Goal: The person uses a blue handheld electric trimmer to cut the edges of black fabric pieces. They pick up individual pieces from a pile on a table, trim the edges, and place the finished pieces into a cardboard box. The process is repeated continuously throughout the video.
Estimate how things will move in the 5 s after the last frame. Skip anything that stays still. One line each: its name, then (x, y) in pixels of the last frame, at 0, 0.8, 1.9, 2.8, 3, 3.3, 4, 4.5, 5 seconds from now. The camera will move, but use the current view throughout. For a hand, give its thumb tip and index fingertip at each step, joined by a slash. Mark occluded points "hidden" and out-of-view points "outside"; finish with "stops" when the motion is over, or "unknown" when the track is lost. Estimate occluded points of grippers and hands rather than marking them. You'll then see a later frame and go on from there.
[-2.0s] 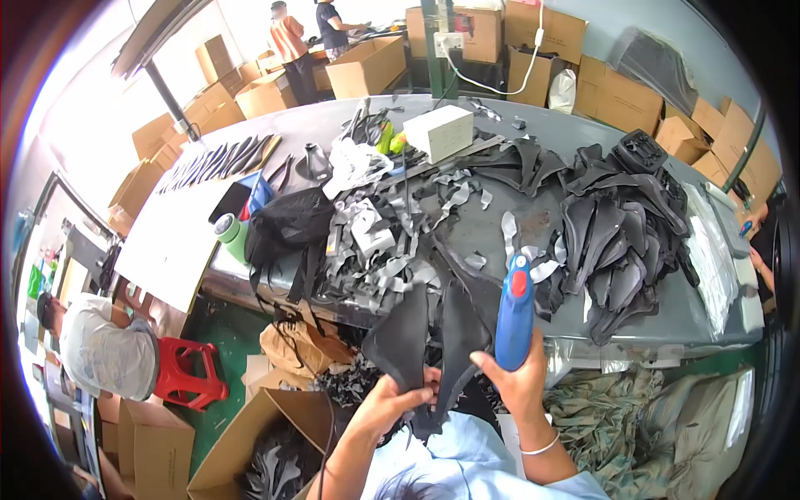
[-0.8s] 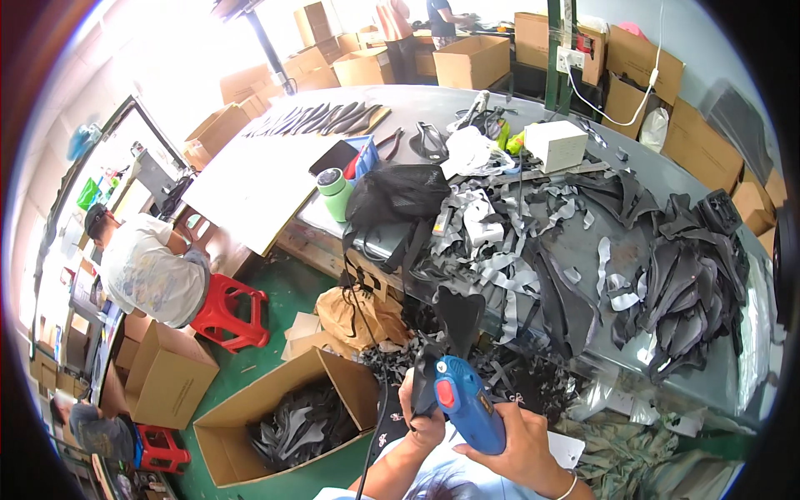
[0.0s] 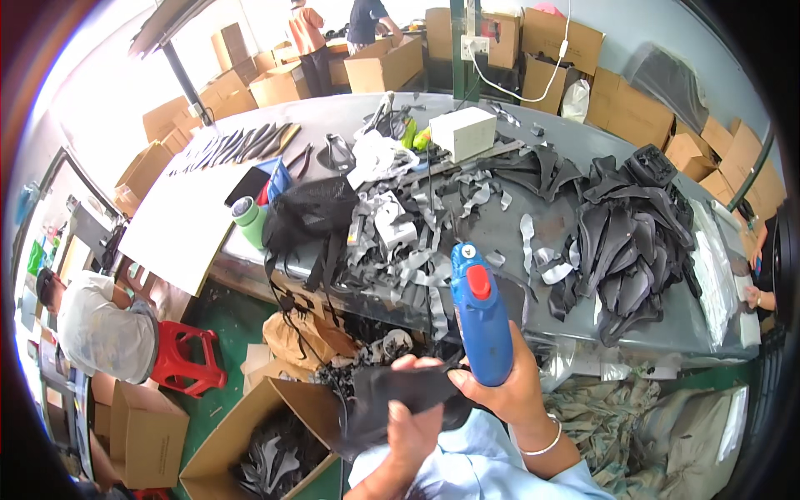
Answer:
blue handheld electric trimmer: (481, 316) (428, 389) (425, 397) (417, 403) (415, 403) (419, 402) (407, 420) (417, 387) (426, 390)
black V-shaped fabric piece: (394, 397) (309, 391) (271, 393) (284, 428) (277, 424) (262, 389) (318, 388) (329, 391) (305, 420)
left hand: (394, 393)/(428, 367) (283, 404)/(308, 346) (288, 379)/(310, 351) (339, 382)/(323, 358) (344, 382)/(331, 356) (352, 382)/(350, 359) (394, 397)/(395, 375) (399, 431)/(407, 387) (317, 352)/(305, 333)
right hand: (452, 375)/(479, 341) (421, 444)/(450, 397) (431, 440)/(454, 400) (419, 451)/(447, 407) (418, 451)/(445, 408) (430, 441)/(453, 406) (415, 467)/(434, 424) (415, 434)/(439, 390) (429, 440)/(454, 395)

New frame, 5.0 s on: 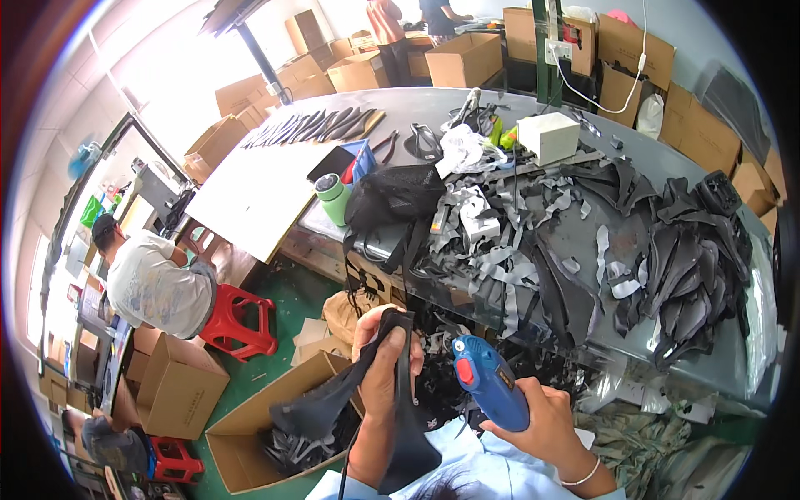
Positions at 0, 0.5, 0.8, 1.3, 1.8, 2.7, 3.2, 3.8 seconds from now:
blue handheld electric trimmer: (489, 382) (478, 390) (480, 390) (494, 392) (483, 402) (475, 394) (471, 396) (470, 399)
black V-shaped fabric piece: (369, 394) (365, 399) (360, 397) (337, 361) (338, 364) (386, 349) (383, 366) (396, 369)
left hand: (395, 329)/(386, 310) (415, 351)/(403, 332) (430, 357)/(421, 335) (435, 367)/(442, 351) (441, 380)/(462, 354) (376, 350)/(361, 321) (402, 367)/(383, 339) (423, 371)/(429, 341)
right hand: (480, 433)/(514, 391) (476, 435)/(506, 399) (478, 436)/(507, 398) (511, 419)/(527, 398) (504, 430)/(518, 406) (476, 438)/(505, 401) (469, 437)/(498, 405) (483, 431)/(502, 404)

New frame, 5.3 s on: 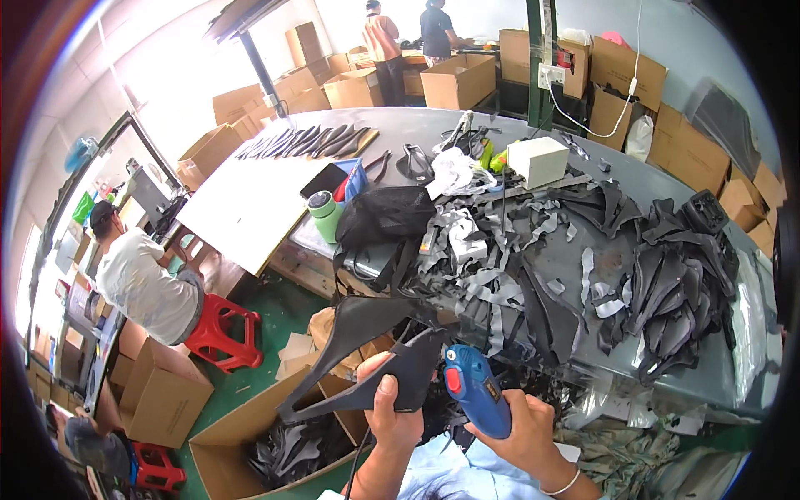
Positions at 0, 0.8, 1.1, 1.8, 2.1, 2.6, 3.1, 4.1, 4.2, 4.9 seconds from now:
blue handheld electric trimmer: (476, 390) (471, 403) (505, 381) (519, 370) (512, 376) (526, 388) (555, 331) (543, 348) (540, 350) (500, 345)
black V-shaped fabric piece: (375, 359) (350, 348) (385, 377) (298, 439) (298, 439) hidden hidden hidden hidden hidden
black V-shaped fabric piece: (548, 314) (548, 314) (548, 314) (548, 314) (548, 314) (554, 311) (482, 349) (470, 404) (470, 404) (454, 429)
left hand: (388, 382)/(386, 350) (395, 379)/(403, 358) (422, 403)/(412, 386) (326, 447)/(334, 449) (457, 391)/(456, 393) (537, 311)/(519, 306) (482, 365)/(478, 348) (436, 377)/(437, 366) (433, 377)/(435, 366) (460, 426)/(473, 417)
right hand: (467, 431)/(501, 401) (483, 432)/(499, 407) (488, 418)/(520, 393) (504, 411)/(526, 388) (496, 414)/(523, 389) (506, 422)/(535, 398) (521, 367)/(555, 355) (515, 400)/(535, 369) (517, 400)/(537, 369) (498, 396)/(517, 359)

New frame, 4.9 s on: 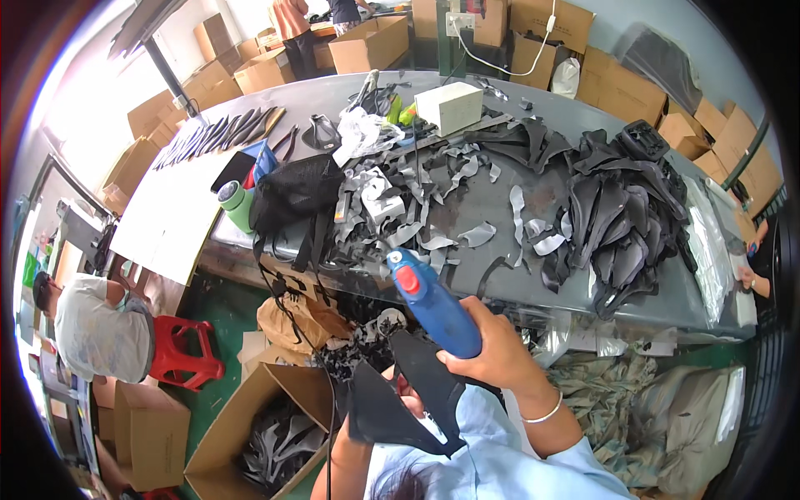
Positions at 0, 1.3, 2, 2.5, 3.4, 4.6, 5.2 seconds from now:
blue handheld electric trimmer: (434, 304) (435, 311) (438, 309) (442, 296) (442, 327) (438, 301) (448, 303)
black V-shaped fabric piece: (406, 400) (384, 401) (396, 413) (388, 400) (360, 346) (416, 386) (337, 373)
left hand: (412, 395)/(425, 383) (416, 368)/(418, 357) (423, 375)/(422, 359) (419, 370)/(425, 354) (328, 357)/(341, 331) (378, 372)/(377, 358) (348, 369)/(377, 329)
right hand: (443, 358)/(455, 315) (429, 370)/(450, 329) (436, 358)/(455, 322) (435, 352)/(448, 319) (433, 385)/(458, 342) (426, 365)/(451, 318) (419, 375)/(448, 328)

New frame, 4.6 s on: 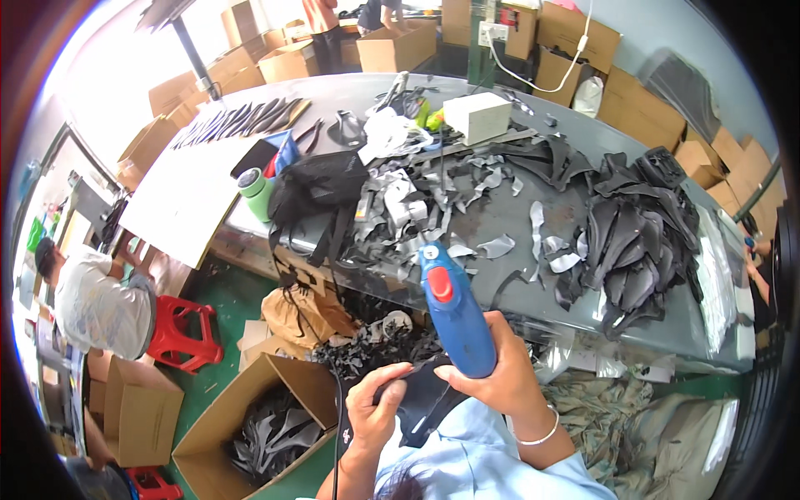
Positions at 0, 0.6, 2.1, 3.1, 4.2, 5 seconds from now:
blue handheld electric trimmer: (456, 310) (466, 313) (417, 381) (413, 388) (416, 389) (425, 383)
black V-shaped fabric piece: (428, 394) (352, 376) (275, 398) (263, 388) (339, 379) (306, 409)
left hand: (388, 377)/(389, 362) (363, 373)/(394, 334) (329, 369)/(327, 339) (344, 368)/(337, 342) (395, 382)/(396, 363) (335, 358)/(322, 332)
right hand: (440, 374)/(467, 328) (433, 383)/(464, 339) (436, 417)/(448, 381) (425, 426)/(444, 391) (417, 433)/(441, 390) (429, 423)/(452, 387)

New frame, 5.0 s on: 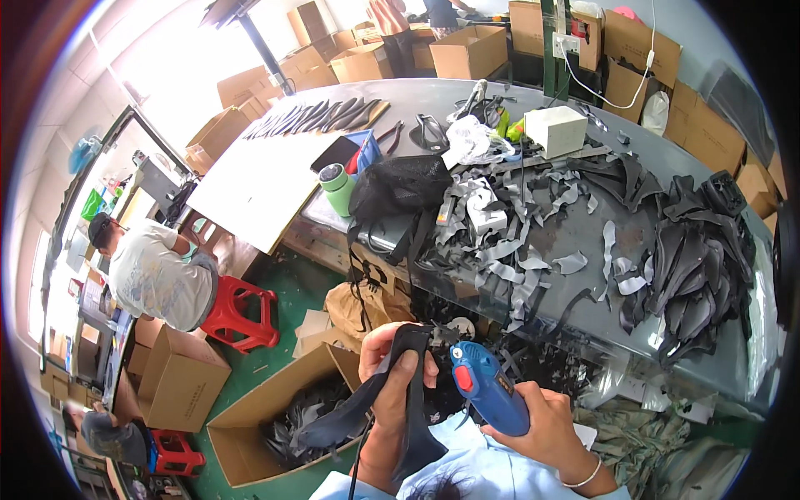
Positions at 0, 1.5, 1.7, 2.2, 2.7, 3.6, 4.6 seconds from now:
blue handheld electric trimmer: (489, 389) (491, 404) (480, 408) (486, 393) (484, 398) (480, 403) (533, 337)
black V-shaped fabric piece: (372, 400) (340, 373) (362, 361) (400, 354) (406, 375) (417, 372) (435, 353)
left hand: (410, 354)/(400, 328) (454, 383)/(464, 363) (462, 383)/(471, 364) (395, 355)/(372, 318) (420, 371)/(399, 338) (443, 380)/(454, 349) (431, 358)/(446, 336)
right hand: (485, 428)/(513, 395) (511, 431)/(525, 408) (499, 437)/(513, 413) (497, 428)/(514, 400) (479, 439)/(506, 407) (493, 434)/(510, 408) (502, 388)/(539, 356)

